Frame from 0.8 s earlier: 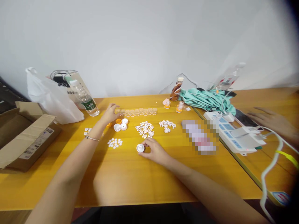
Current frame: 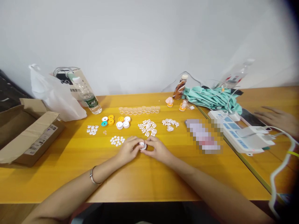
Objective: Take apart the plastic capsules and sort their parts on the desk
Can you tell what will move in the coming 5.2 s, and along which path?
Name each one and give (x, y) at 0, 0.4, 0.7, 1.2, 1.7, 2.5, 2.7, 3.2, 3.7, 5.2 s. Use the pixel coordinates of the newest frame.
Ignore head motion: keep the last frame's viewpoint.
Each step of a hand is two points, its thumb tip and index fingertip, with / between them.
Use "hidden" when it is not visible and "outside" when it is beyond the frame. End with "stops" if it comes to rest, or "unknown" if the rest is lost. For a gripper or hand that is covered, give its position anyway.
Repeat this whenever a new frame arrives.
small white patterned insert: (142, 144) (138, 137) (137, 138) (143, 144) (144, 144) (144, 141) (144, 142) (134, 134) (136, 136) (142, 137)
left hand: (142, 146)/(145, 145) (138, 139)/(140, 137) (140, 140)/(137, 138) (145, 149)/(147, 140) (141, 146)/(147, 138) (141, 144)/(147, 138) (141, 145)/(147, 139) (135, 138)/(137, 130) (136, 140)/(139, 131) (141, 144)/(142, 134)
right hand: (142, 151)/(141, 148) (142, 154)/(140, 148) (144, 157)/(138, 146) (145, 145)/(143, 151) (145, 142)/(141, 141) (146, 139)/(143, 141) (144, 140)/(144, 140) (155, 124)/(155, 124) (151, 124)/(151, 123) (143, 141)/(140, 141)

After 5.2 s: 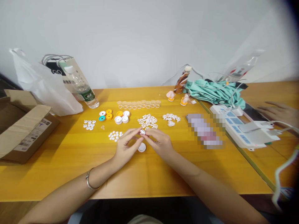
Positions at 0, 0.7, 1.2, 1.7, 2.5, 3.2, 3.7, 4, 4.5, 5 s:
small white patterned insert: (143, 132) (143, 132) (144, 133) (143, 135) (143, 134) (134, 130) (138, 132) (139, 133) (143, 128) (176, 120)
left hand: (141, 139)/(143, 128) (141, 137)/(145, 128) (142, 138)/(147, 128) (140, 139)/(146, 130) (142, 140)/(145, 133) (136, 135)/(137, 129) (138, 137)/(140, 129) (139, 137)/(140, 130) (140, 135)/(141, 131) (139, 138)/(144, 136)
right hand: (144, 136)/(140, 136) (147, 134)/(142, 132) (145, 133)/(144, 130) (144, 135)/(142, 134) (144, 134)/(143, 133) (155, 122)/(156, 123) (149, 124)/(148, 123) (147, 125)/(148, 121) (150, 129)/(145, 127) (176, 119)/(175, 120)

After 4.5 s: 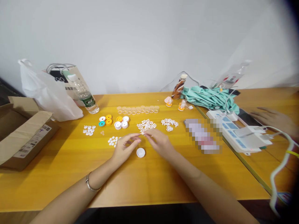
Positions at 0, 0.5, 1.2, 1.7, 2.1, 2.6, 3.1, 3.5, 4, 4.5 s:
white round capsule disc: (141, 152) (141, 152) (141, 151) (140, 144) (129, 130) stops
orange capsule base: hidden hidden (142, 156) (142, 150) stops
small white patterned insert: (142, 134) (174, 125) hidden hidden hidden hidden hidden hidden hidden hidden
left hand: (139, 140)/(141, 136) (139, 143)/(143, 141) (142, 158)/(141, 151) (141, 149)/(141, 142) (129, 133)/(129, 128) (134, 138)/(135, 135) (141, 148)/(144, 149) (140, 149)/(143, 149) (141, 149)/(142, 148) (118, 136)/(119, 138)
right hand: (149, 135)/(144, 133) (175, 124)/(173, 125) (144, 158)/(143, 148) (143, 154)/(145, 149) (145, 154)/(143, 149) (145, 154)/(144, 148) (145, 154)/(145, 150) stops

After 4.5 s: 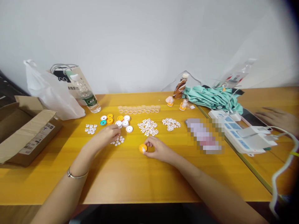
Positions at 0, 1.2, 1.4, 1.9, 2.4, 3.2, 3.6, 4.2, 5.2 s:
left hand: (119, 135)/(119, 137) (142, 151)/(144, 152) (143, 150)/(145, 152) (143, 150)/(143, 149) (115, 140)/(114, 140) (144, 147)/(144, 147) (144, 146)/(142, 146) (143, 146)/(144, 146) (145, 146)/(145, 147)

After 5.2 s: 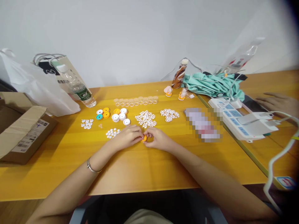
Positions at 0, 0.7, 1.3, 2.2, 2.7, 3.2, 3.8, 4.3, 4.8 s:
orange capsule base: (144, 138) (144, 139) (143, 139) (142, 139) (142, 140) (143, 135) (125, 121) (99, 111) (99, 112)
left hand: (143, 138)/(142, 139) (142, 140)/(142, 139) (142, 137)/(141, 137) (100, 121)/(99, 121) (97, 128)/(98, 128) (114, 125)/(116, 123) (120, 126)/(123, 125) (101, 113)/(101, 113) (101, 113)/(101, 112)
right hand: (146, 142)/(145, 139) (146, 143)/(145, 139) (146, 143)/(145, 139) (146, 143)/(145, 139) (145, 143)/(146, 139) (144, 140)/(145, 135) (142, 139)/(142, 128) (145, 135)/(143, 131) (146, 133)/(144, 130)

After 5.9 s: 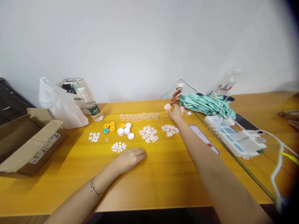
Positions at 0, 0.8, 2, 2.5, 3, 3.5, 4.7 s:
orange capsule with clear dome: (171, 108) (153, 135) (149, 154) (146, 154) (146, 154) (146, 154) (148, 155)
left hand: (142, 157)/(146, 158) (84, 134)/(85, 131) (147, 157)/(155, 148) (150, 157)/(145, 151) (147, 159)/(146, 141) (147, 158)/(150, 144) (149, 161)/(148, 154)
right hand: (169, 110)/(172, 105) (153, 139)/(152, 131) (147, 158)/(147, 153) (145, 158)/(147, 156) (145, 160)/(146, 157) (144, 161)/(146, 156) (149, 164)/(145, 150)

